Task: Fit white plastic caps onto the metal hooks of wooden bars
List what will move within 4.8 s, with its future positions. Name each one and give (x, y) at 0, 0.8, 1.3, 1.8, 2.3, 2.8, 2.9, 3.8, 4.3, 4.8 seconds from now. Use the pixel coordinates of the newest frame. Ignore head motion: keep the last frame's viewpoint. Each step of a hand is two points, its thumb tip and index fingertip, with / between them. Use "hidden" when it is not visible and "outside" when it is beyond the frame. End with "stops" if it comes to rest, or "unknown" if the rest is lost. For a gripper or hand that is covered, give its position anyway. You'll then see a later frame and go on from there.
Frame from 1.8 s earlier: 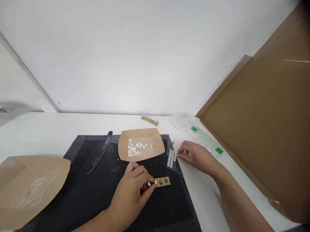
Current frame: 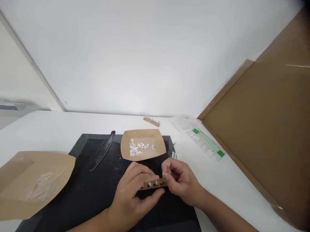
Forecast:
wooden bar with metal pegs and white caps: (153, 184) (152, 184) (153, 185) (157, 185) (160, 185) (158, 184) stops
small white oval cap: (163, 177) (159, 178) (163, 173) (168, 168) (165, 182) (164, 181) stops
left hand: (160, 186)/(160, 180) (155, 179)/(160, 182) (156, 179)/(160, 182) (158, 181)/(162, 178) (163, 187)/(166, 184) (162, 182)/(163, 187) stops
right hand: (162, 175)/(167, 176) (159, 178)/(161, 180) (161, 179)/(162, 182) (170, 166)/(170, 170) (168, 175)/(169, 180) (166, 180)/(168, 183) (166, 180)/(167, 183) (166, 176)/(166, 181) (166, 178)/(165, 182) (167, 175)/(165, 181)

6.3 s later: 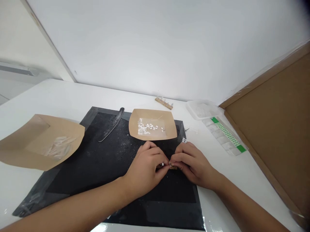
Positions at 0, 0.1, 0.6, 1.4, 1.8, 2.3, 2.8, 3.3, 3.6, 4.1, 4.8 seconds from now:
clear sheet of white oval caps: (184, 141) (184, 141) (184, 141) (184, 141) (184, 141) (184, 141) (184, 141) (184, 141) (185, 148) (186, 146) (185, 144)
right hand: (175, 161)/(172, 163) (175, 161)/(172, 163) (174, 162)/(172, 164) (175, 163)/(172, 168) (175, 169)/(173, 163) (177, 168)/(175, 167) (178, 169)/(178, 164) (196, 142)/(197, 142) (194, 143)/(195, 144) (198, 142)/(200, 146) (194, 147)/(194, 151)

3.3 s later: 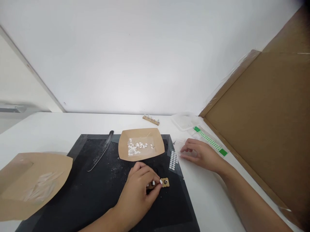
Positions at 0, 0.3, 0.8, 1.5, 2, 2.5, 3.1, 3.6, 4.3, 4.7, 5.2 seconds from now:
small white oval cap: hidden hidden hidden (176, 162) (165, 182) (165, 185) (168, 188) (170, 186) (166, 178) (168, 176) (168, 175)
left hand: (158, 182)/(161, 185) (157, 183)/(161, 185) (157, 183)/(161, 186) (159, 184)/(160, 183) (161, 186)/(167, 183) (160, 184)/(166, 185) (162, 187)/(169, 191) (168, 192)/(171, 193) (163, 182)/(164, 177) (163, 189)/(160, 179) (164, 185)/(164, 184)
right hand: (182, 154)/(184, 153) (181, 155)/(182, 156) (185, 153)/(187, 157) (178, 160)/(179, 164) (167, 180)/(168, 184) (167, 183)/(167, 185) (171, 192)/(170, 190) (174, 183)/(176, 188) (169, 177)/(169, 179) (170, 174)/(171, 177) (171, 173)/(171, 175)

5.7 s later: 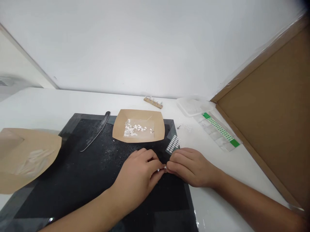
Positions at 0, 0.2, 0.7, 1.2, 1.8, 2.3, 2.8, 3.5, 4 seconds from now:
right hand: (168, 168)/(168, 169) (168, 167)/(169, 169) (168, 166)/(168, 168) (168, 165)/(170, 170) (167, 165)/(173, 169) (166, 166)/(177, 167) (169, 164)/(167, 169) stops

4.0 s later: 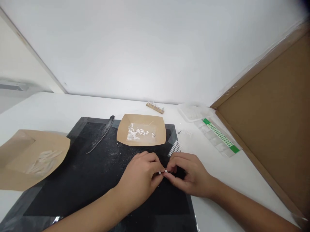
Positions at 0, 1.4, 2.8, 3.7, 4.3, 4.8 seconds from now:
wooden bar with metal pegs and white caps: (158, 174) (158, 174) (155, 172) (132, 151) (117, 107) (117, 106)
small white oval cap: (160, 173) (160, 173) (160, 171) (137, 146) hidden hidden
small white oval cap: (166, 171) (167, 172) (166, 170) (144, 143) hidden hidden
left hand: (161, 173)/(164, 175) (159, 175)/(164, 176) (152, 178)/(154, 166) (123, 154)/(122, 153) (120, 104)/(119, 101) (129, 108)/(123, 116)
right hand: (166, 174)/(169, 172) (167, 176)/(170, 174) (193, 133)/(192, 137) (196, 134)/(194, 121) (195, 135)/(196, 121) (197, 142)/(191, 133)

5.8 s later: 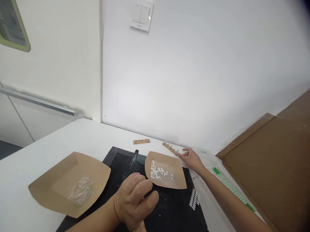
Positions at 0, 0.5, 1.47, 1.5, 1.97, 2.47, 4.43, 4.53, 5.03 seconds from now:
wooden bar with clear tips on pegs: (170, 149) (171, 148) outside outside outside outside hidden (160, 214) (156, 227)
left hand: outside/(158, 195) (157, 231)/(157, 193) (157, 195)/(157, 202) (160, 198)/(159, 206) outside (159, 214)/(176, 213) (167, 228)/(159, 226) (166, 226)/(163, 225) (164, 223)/(167, 226)
right hand: (180, 152)/(182, 150) (176, 151)/(177, 149) outside/(164, 222) outside/(164, 222) outside/(164, 226) outside/(165, 221) (161, 211)/(161, 209) (161, 215)/(161, 210) (162, 227)/(162, 215)

